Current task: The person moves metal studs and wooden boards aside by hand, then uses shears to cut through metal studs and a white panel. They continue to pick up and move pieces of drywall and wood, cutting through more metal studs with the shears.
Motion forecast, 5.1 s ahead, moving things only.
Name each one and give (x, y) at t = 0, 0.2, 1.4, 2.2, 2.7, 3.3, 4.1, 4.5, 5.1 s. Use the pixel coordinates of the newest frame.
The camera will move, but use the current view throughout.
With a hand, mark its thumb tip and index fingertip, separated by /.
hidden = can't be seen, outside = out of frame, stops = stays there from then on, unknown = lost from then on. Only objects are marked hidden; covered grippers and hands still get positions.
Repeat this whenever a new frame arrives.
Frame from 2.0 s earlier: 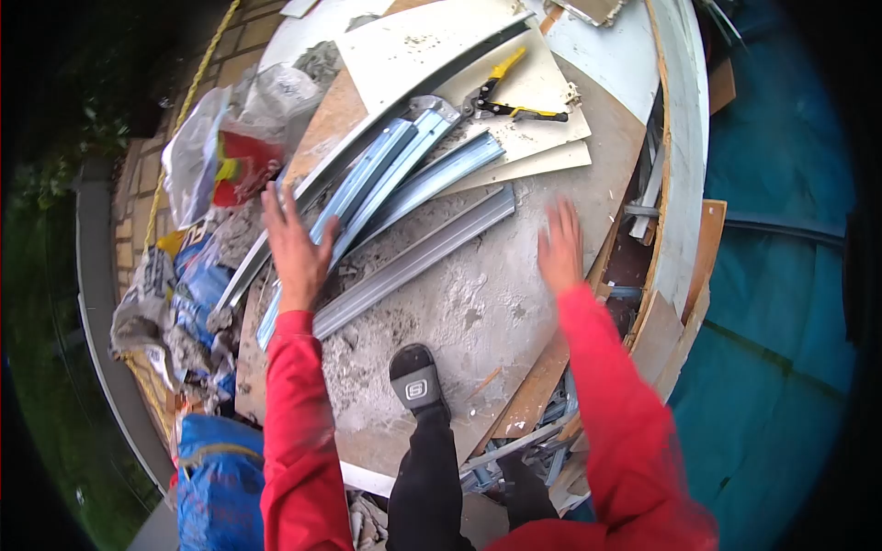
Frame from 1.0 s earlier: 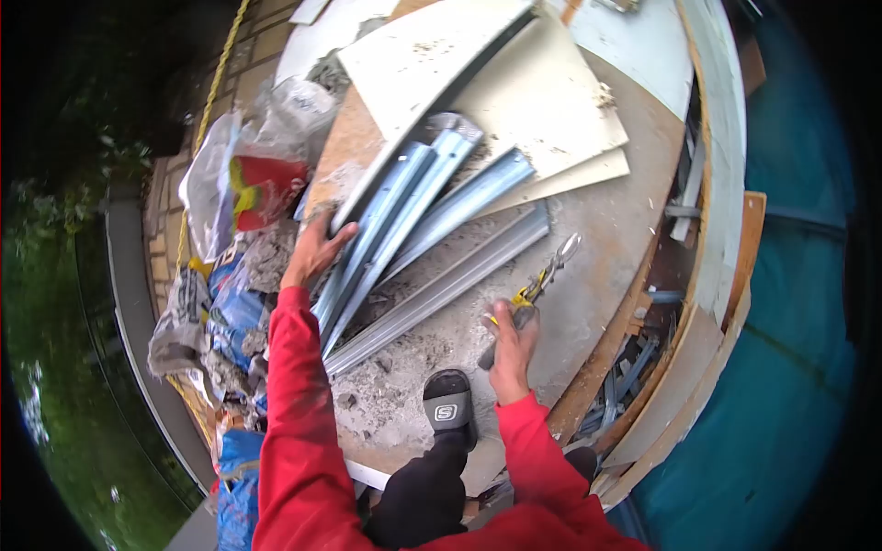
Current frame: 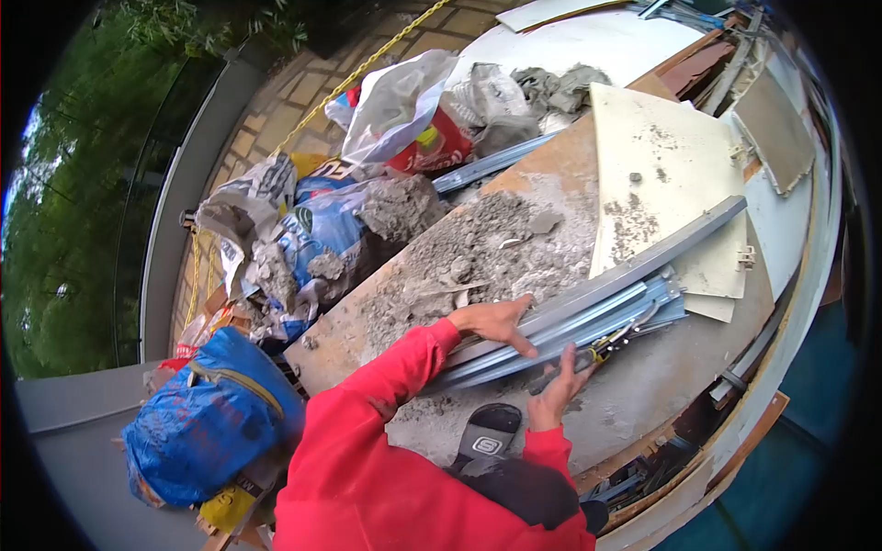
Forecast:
yellow-handled metal shears: (611, 342) (605, 353) (624, 319) (678, 373) (664, 389) (629, 436) (605, 426) (611, 418) (619, 467)
bundle of metal studs: (572, 317) (568, 326) (487, 50) (543, 98) (562, 110) (562, 110) (562, 110) (562, 110) hidden
pair of cream cabinet doors: (668, 186) (668, 186) (668, 186) (668, 186) (663, 203) (667, 204) (728, 286) (837, 233) hidden
left hand: (531, 357)/(525, 297) (525, 368)/(528, 312) (490, 60)/(456, 26) (531, 121)/(525, 106) (623, 172)/(612, 166) (624, 193)/(618, 185) (717, 336)/(718, 306) (843, 282)/(830, 251) (396, 418)/(369, 410)
right hand: (574, 346)/(591, 343) (572, 357)/(586, 353) (584, 347)/(593, 343) (657, 378)/(655, 381) (638, 379)/(636, 382) (598, 427)/(600, 427) (566, 418)/(586, 424) (575, 421)/(586, 427) (582, 471)/(603, 474)

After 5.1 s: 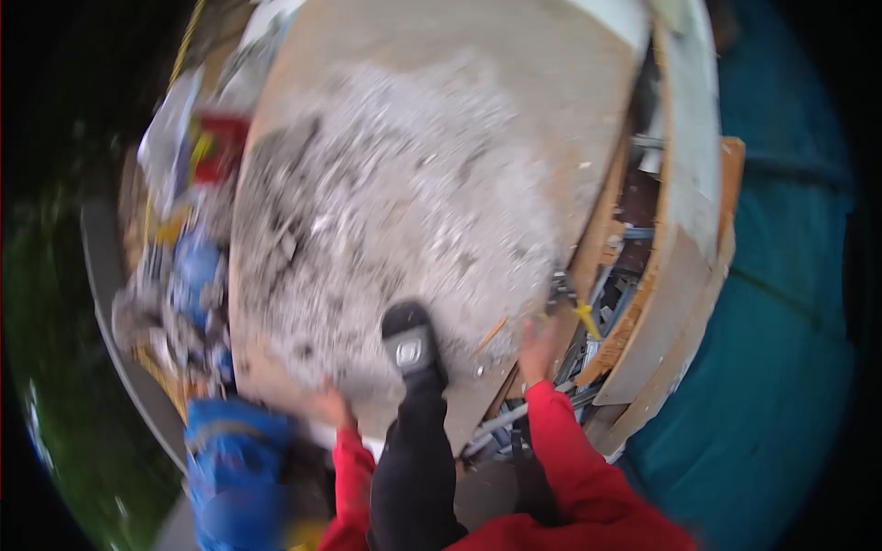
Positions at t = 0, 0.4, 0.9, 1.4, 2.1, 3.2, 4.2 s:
yellow-handled metal shears: (562, 293) (532, 341) (524, 330) (523, 331) (541, 349) (553, 412) (536, 438)
broken drywall piece: hidden hidden (418, 508) (416, 502) outside outside outside
left hand: (325, 375)/(311, 384) (336, 359)/(313, 386) (345, 367)/(315, 384) (440, 466)/(439, 469) outside outside outside
right hand: (528, 320)/(557, 310) (506, 366)/(534, 352) (496, 358)/(525, 342) (498, 359)/(522, 339) (531, 382)/(538, 366) (553, 439)/(560, 416) (521, 457)/(528, 452)

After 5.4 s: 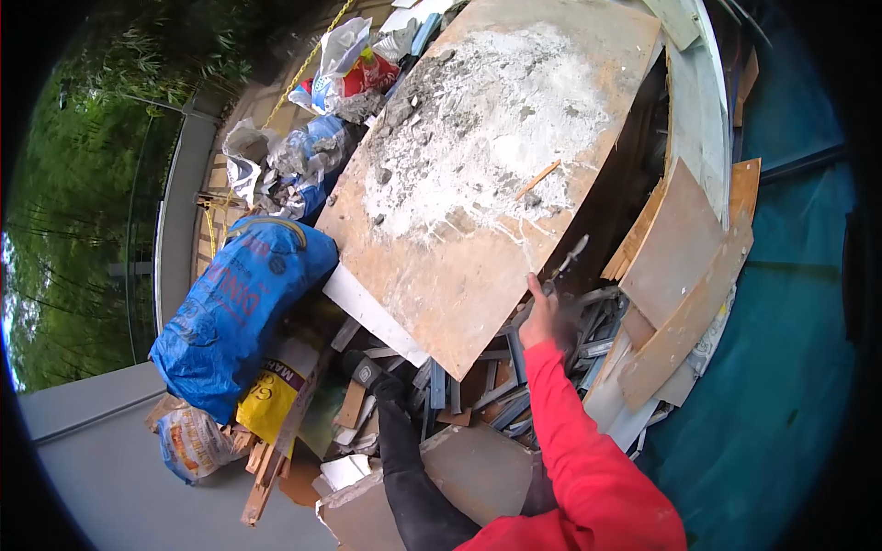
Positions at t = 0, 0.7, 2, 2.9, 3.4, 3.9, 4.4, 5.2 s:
yellow-handled metal shears: (554, 280) hidden (682, 398) (651, 338) (562, 346) (563, 352) (608, 384) (310, 347)
cement-stained plywood sheet: (482, 145) (499, 151) (565, 217) (676, 250) (664, 240) (664, 240) (679, 244) (684, 303)
long white wood-edged panel: (375, 314) (375, 314) (375, 314) (375, 314) (375, 314) (499, 183) (524, 233) (523, 243)
left hand: outside/(391, 550) (407, 366)/(425, 364) (368, 360)/(378, 344) (611, 436)/(610, 425) (472, 379)/(472, 369) (363, 329)/(372, 327) (406, 412)/(403, 403) (413, 425)/(409, 421)
right hand: (529, 281)/(538, 283) (564, 300)/(568, 281) (663, 395)/(663, 400) (626, 362)/(641, 343) (554, 373)/(572, 355) (551, 383)/(564, 365) (576, 396)/(590, 398) (337, 375)/(336, 354)

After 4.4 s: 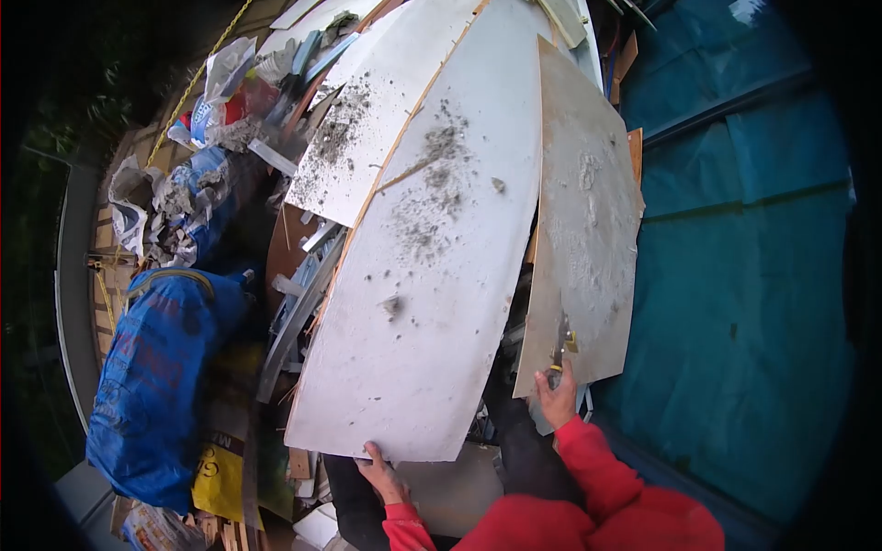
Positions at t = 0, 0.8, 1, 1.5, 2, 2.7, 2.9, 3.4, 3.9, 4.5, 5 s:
yellow-handled metal shears: (561, 351) (250, 403) (249, 436) (291, 528) (258, 383) (266, 441) (296, 507) (264, 424) (536, 422) (553, 411) (567, 409)
cement-stained plywood sheet: (586, 214) (599, 265) (599, 265) (599, 265) (599, 265) (599, 265) (599, 265) (599, 265) (599, 265) (608, 272) (612, 277)
long white wood-edged panel: (434, 234) (421, 250) (424, 265) (509, 249) (460, 273) (547, 232) (596, 229) (524, 231) (489, 254) (538, 259) (559, 271)
left hand: (370, 444)/(360, 436) (382, 454)/(374, 452) (407, 476)/(395, 474) (470, 506)/(449, 494) (376, 452)/(375, 446) (429, 487)/(415, 471) (403, 511)/(388, 494) (309, 479)/(321, 447) (315, 452)/(326, 437) (376, 455)/(377, 446) (428, 465)/(417, 457)
right hand: (536, 372)/(547, 370) (289, 426)/(280, 404) (310, 454)/(298, 435) (384, 526)/(368, 517) (284, 405)/(283, 396) (310, 465)/(314, 456) (373, 529)/(367, 512) (319, 448)/(314, 431) (550, 438)/(554, 427) (572, 421)/(574, 409) (587, 422)/(588, 408)

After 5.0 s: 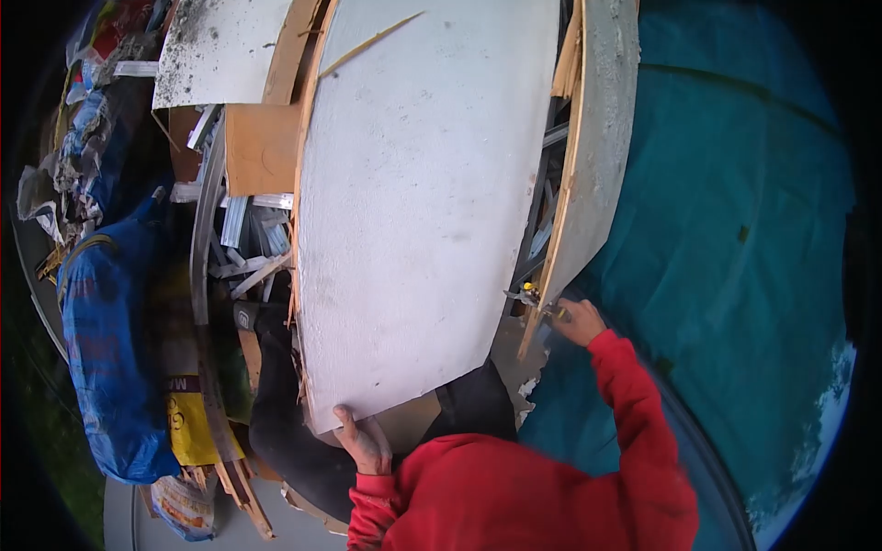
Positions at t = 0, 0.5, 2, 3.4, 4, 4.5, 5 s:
yellow-handled metal shears: (531, 299) (528, 301) (513, 298) (528, 299) (264, 358) (419, 475) (533, 436)
cement-stained plywood sheet: (599, 131) (612, 66) (562, 134) (619, 72) stops
long white wood-edged panel: (427, 158) (457, 71) (422, 206) (398, 199) (396, 118) (632, 73) (698, 160)
left hand: (336, 408)/(332, 387) (361, 393)/(361, 381) (336, 416)/(340, 379) (332, 380)/(332, 364) (362, 415)/(360, 389) (497, 522)/(497, 468) (549, 490)/(579, 455)
right hand: (555, 322)/(557, 301) (534, 323)/(540, 305) (504, 312)/(512, 313) (523, 321)/(531, 320) (307, 360)/(292, 345) (507, 487)/(477, 474) (595, 459)/(595, 445)

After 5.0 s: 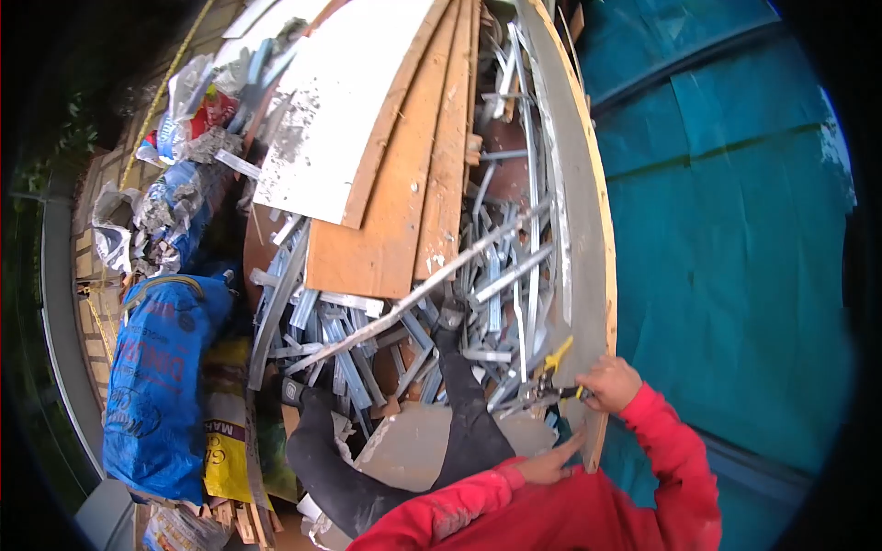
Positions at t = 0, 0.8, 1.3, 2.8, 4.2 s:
yellow-handled metal shears: (540, 388) (496, 394) (518, 369) (446, 323) (455, 313)
long white wood-edged panel: (586, 220) (549, 222) (561, 194) (480, 206) (477, 210)
left hand: (572, 471)/(585, 430) (527, 449)/(525, 421) (560, 418)/(553, 398) (497, 379)/(492, 370) (489, 338)/(475, 342)
right hand: (588, 399)/(581, 382) (546, 397)/(536, 383) (551, 387)/(544, 377) (466, 337)/(461, 324) (481, 320)/(480, 312)

